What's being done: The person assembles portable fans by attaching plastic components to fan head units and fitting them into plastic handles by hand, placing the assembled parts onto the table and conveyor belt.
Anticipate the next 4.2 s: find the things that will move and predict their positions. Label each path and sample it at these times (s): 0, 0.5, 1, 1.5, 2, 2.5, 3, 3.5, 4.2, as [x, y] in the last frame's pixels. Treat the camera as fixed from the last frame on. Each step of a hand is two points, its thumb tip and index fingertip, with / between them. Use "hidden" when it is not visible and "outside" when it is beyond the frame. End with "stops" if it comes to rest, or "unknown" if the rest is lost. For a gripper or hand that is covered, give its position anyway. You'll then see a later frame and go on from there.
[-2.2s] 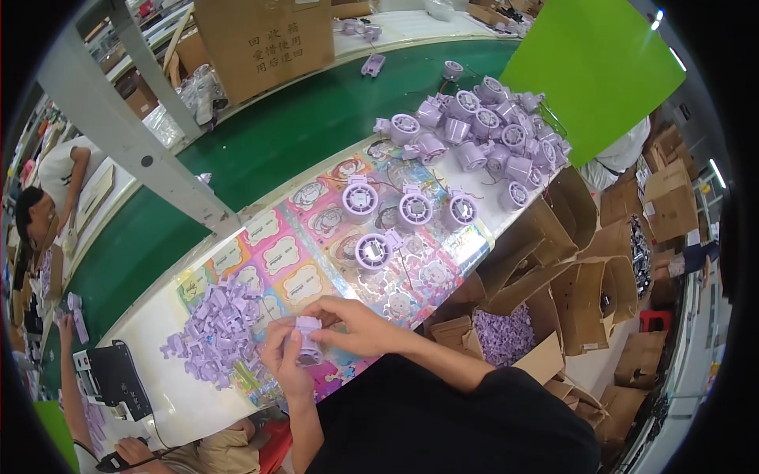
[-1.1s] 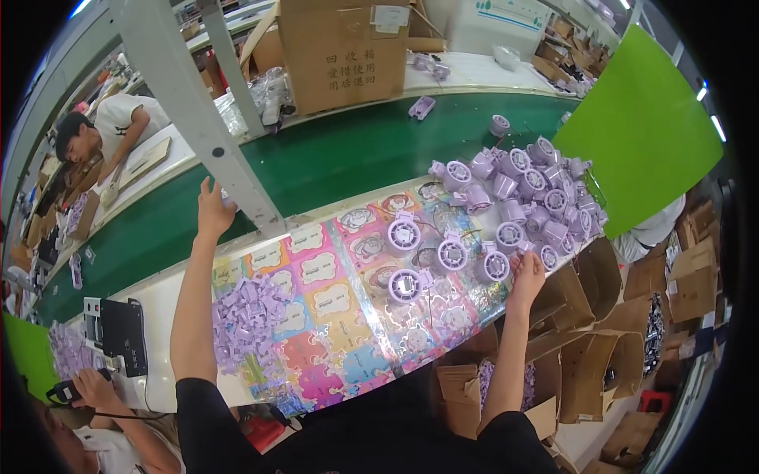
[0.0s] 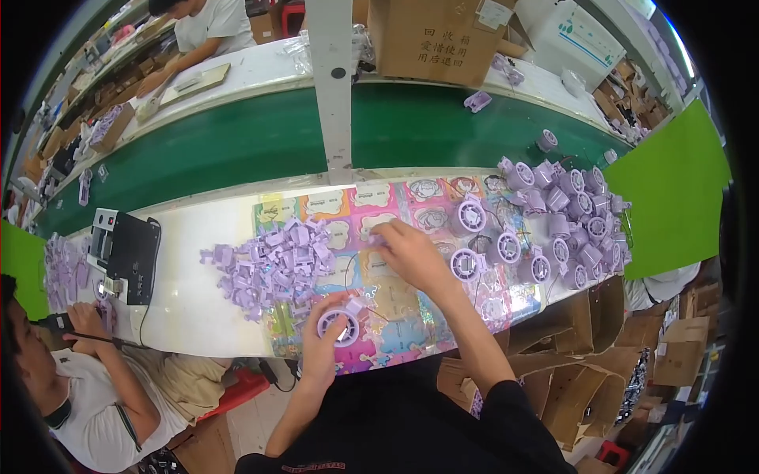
purple round fan head: [339, 325] [351, 336] [358, 334] [366, 338] [524, 231] [549, 175] stops
purple round fan head: [466, 265] [466, 265] [466, 265] [466, 265] [466, 265] [466, 265] [466, 265] [466, 265] [458, 287]
purple fan handle: [478, 102] [478, 102] [478, 102] [478, 102] [478, 102] [478, 102] [433, 91] [417, 139] [406, 275]
small purple plastic clip: [375, 239] [370, 311] [365, 313] [380, 326] [553, 225] hidden hidden hidden hidden
left hand: [348, 320]/[343, 300] [361, 328]/[352, 309] [355, 324]/[352, 306] [369, 327]/[368, 316] [366, 285]/[362, 275] [370, 285]/[369, 283] [369, 283]/[367, 281] [359, 283]/[360, 281] [388, 304]/[398, 266]
right hand: [379, 251]/[377, 233] [380, 319]/[366, 298] [368, 321]/[366, 298] [380, 335]/[377, 315] [546, 231]/[546, 223] [539, 183]/[546, 175] [418, 123]/[417, 104] [415, 152]/[416, 153] [457, 317]/[458, 292]

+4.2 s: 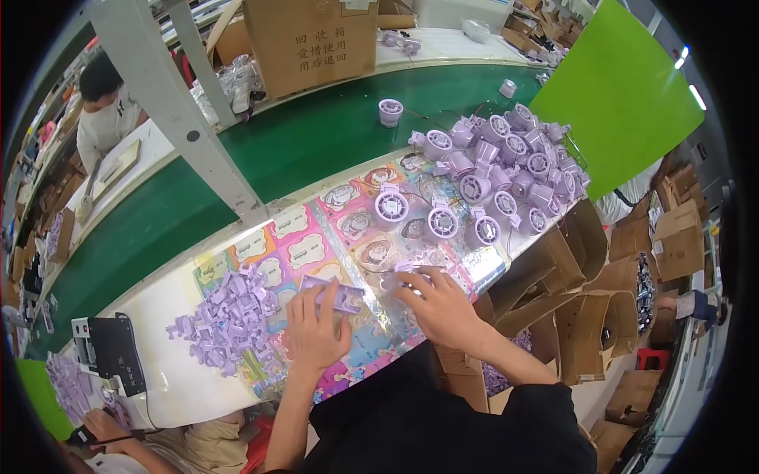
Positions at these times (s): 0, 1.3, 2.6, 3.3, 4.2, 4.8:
purple round fan head: [401, 282] [372, 301] [193, 172] stops
purple fan handle: [332, 295] [327, 324] [206, 197] stops
purple round fan head: [390, 113] [390, 113] [341, 131] [305, 345] [308, 337] [314, 356]
small purple plastic clip: hidden hidden hidden [271, 283] [317, 308] [325, 335]
left hand: [341, 321]/[334, 283] [347, 324]/[342, 301] [342, 150]/[347, 134] [327, 345]/[310, 323] [326, 341]/[303, 314] [316, 348]/[311, 330]
right hand: [414, 309]/[402, 286] [375, 317]/[354, 304] [364, 291]/[366, 286] [291, 293]/[283, 279] [314, 310]/[312, 300] [324, 344]/[319, 325]

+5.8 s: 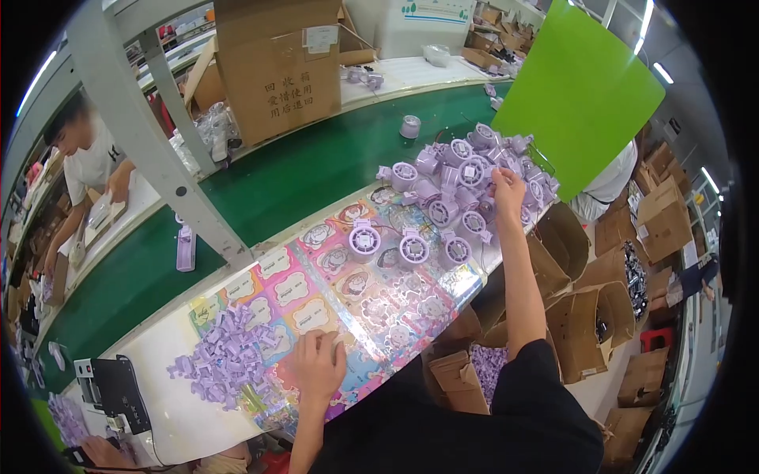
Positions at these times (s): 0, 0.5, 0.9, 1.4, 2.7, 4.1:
purple round fan head: [473, 174] [448, 180] stops
purple round fan head: [410, 127] [410, 127] [410, 127] [410, 127] [410, 127] [329, 166]
pile of small purple plastic clips: [225, 357] [225, 357] [225, 357] [205, 355] stops
left hand: [337, 344]/[335, 335] [337, 350]/[336, 345] [285, 389]/[229, 384] [245, 376]/[198, 370] [231, 380]/[197, 372] [345, 171]/[339, 152]
right hand: [495, 168]/[495, 168] [486, 169]/[491, 166] [316, 326]/[304, 289] [230, 351]/[221, 314] [244, 303]/[245, 294] [299, 276]/[304, 250]

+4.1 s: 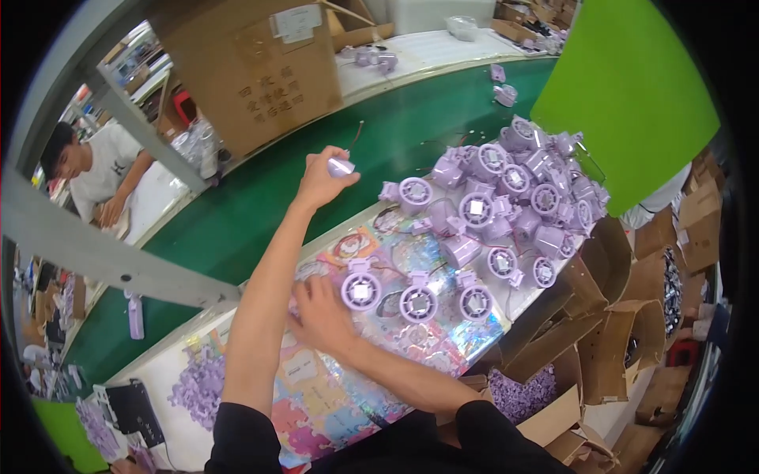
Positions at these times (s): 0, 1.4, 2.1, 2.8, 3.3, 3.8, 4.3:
purple round fan head: [340, 167] [271, 418] [273, 417] [276, 419] [274, 402] [260, 408] [260, 408]
small purple plastic clip: hidden [292, 379] [291, 385] [292, 381] [292, 367] [284, 370] [276, 374]
left hand: [349, 184]/[341, 161] [300, 397]/[290, 368] [291, 379]/[296, 377] [292, 379]/[291, 370] [387, 407]/[371, 380] [355, 365]/[338, 342] [367, 385]/[362, 375]
right hand: [294, 316]/[297, 288] [304, 380]/[299, 355] [305, 388]/[299, 370] [297, 383]/[305, 367] [300, 370]/[320, 365] [316, 356]/[327, 337] [330, 360]/[340, 340]

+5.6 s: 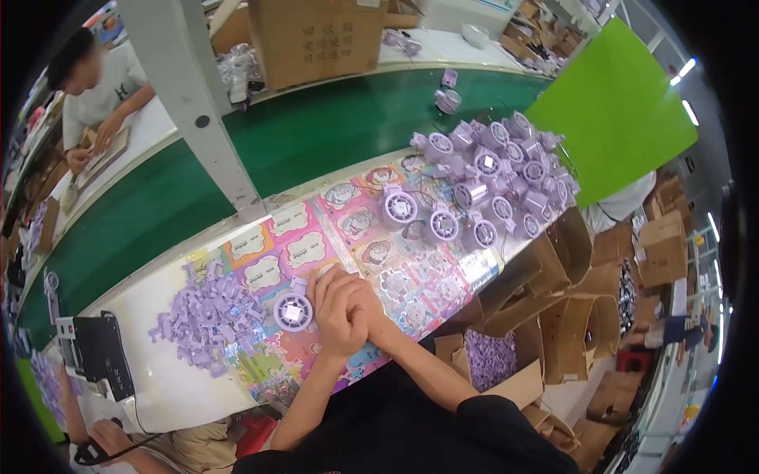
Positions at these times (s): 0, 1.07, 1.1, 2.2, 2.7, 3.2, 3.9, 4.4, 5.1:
left hand: [357, 302]/[360, 286] [359, 313]/[353, 301] [359, 313]/[352, 300] [358, 312]/[348, 296] [358, 312]/[348, 296] [359, 311]/[349, 295] [360, 312]/[350, 294] [364, 316]/[359, 307] [365, 317]/[356, 307]

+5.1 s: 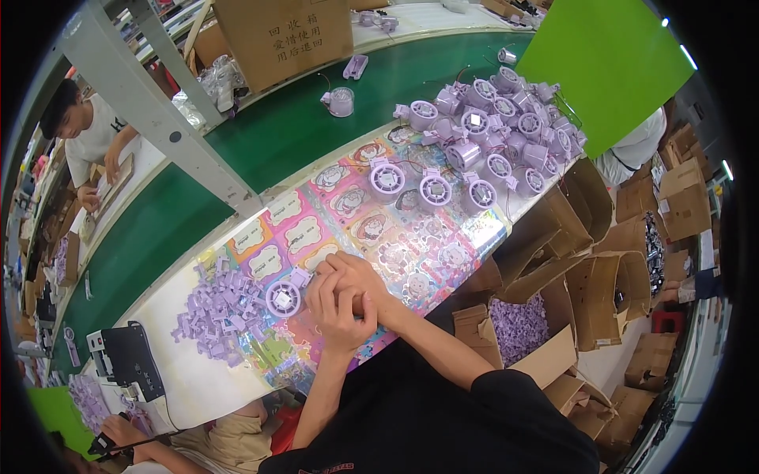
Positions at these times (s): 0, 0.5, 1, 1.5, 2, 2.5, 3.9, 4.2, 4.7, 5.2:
purple round fan head: [283, 299] [283, 299] [283, 299] [283, 299] [283, 299] [283, 299] [283, 299] [317, 287] [382, 227] [390, 228]
purple round fan head: [340, 102] [340, 102] [340, 102] [340, 102] [340, 102] [340, 102] [340, 102] [340, 102] [340, 102] [242, 167]
small purple plastic clip: [300, 277] [300, 277] [300, 277] [300, 277] [300, 277] [300, 277] [300, 277] [336, 270] [404, 219] [405, 215]
left hand: [366, 295]/[355, 285] [363, 291]/[345, 279] [362, 292]/[346, 285] [357, 294]/[350, 288] [354, 292]/[347, 287] [356, 292]/[348, 285] [359, 297]/[352, 292] [364, 301]/[364, 294] [263, 256]/[259, 251] [249, 173]/[242, 154]
right hand: [322, 290]/[326, 278] [324, 288]/[327, 276] [325, 288]/[327, 276] [324, 287]/[326, 277] [324, 286]/[326, 276] [324, 285]/[327, 276] [325, 295]/[327, 285] [349, 280]/[358, 269] [405, 236]/[413, 239] [406, 231]/[415, 237]

